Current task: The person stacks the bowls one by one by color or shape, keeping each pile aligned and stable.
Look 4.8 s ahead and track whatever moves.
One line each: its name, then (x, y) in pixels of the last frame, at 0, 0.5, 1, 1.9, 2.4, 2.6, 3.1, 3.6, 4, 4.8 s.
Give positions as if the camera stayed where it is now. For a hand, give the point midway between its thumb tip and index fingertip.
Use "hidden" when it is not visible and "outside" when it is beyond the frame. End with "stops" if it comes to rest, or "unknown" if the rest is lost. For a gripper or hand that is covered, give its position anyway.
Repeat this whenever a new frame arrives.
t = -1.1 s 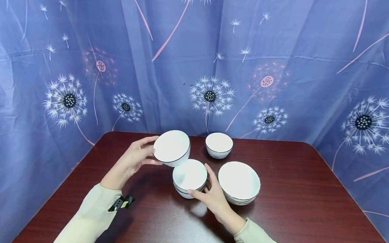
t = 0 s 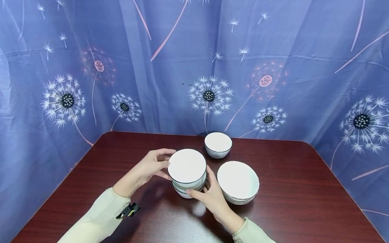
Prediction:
left hand: (175, 159) (176, 160) (176, 161) (176, 158) (179, 146) (186, 143) (197, 137) (208, 138) (208, 141) (205, 140)

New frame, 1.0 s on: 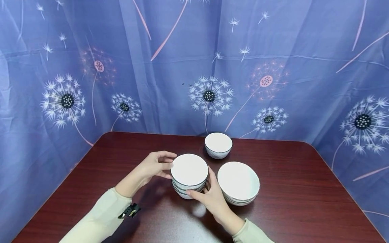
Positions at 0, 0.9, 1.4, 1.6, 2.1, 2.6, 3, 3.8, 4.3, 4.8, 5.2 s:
white bowl with dark rim: (218, 145) (218, 145) (218, 145) (218, 145) (218, 145) (218, 145) (219, 145) (214, 146) (207, 141) (200, 135) (196, 132)
left hand: (176, 161) (176, 158) (179, 146) (186, 143) (197, 137) (209, 138) (209, 141) (205, 141) (197, 136) (189, 131) (185, 129)

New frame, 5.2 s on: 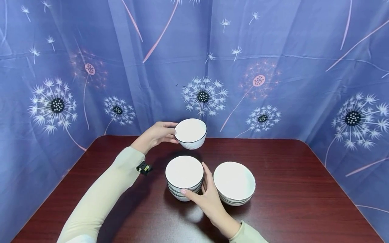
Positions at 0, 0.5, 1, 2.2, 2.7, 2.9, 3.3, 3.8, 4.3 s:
white bowl with dark rim: (191, 133) (185, 136) (182, 144) (183, 165) (184, 168) stops
left hand: (180, 130) (173, 132) (170, 138) (171, 155) (172, 157) (172, 158) (171, 160) stops

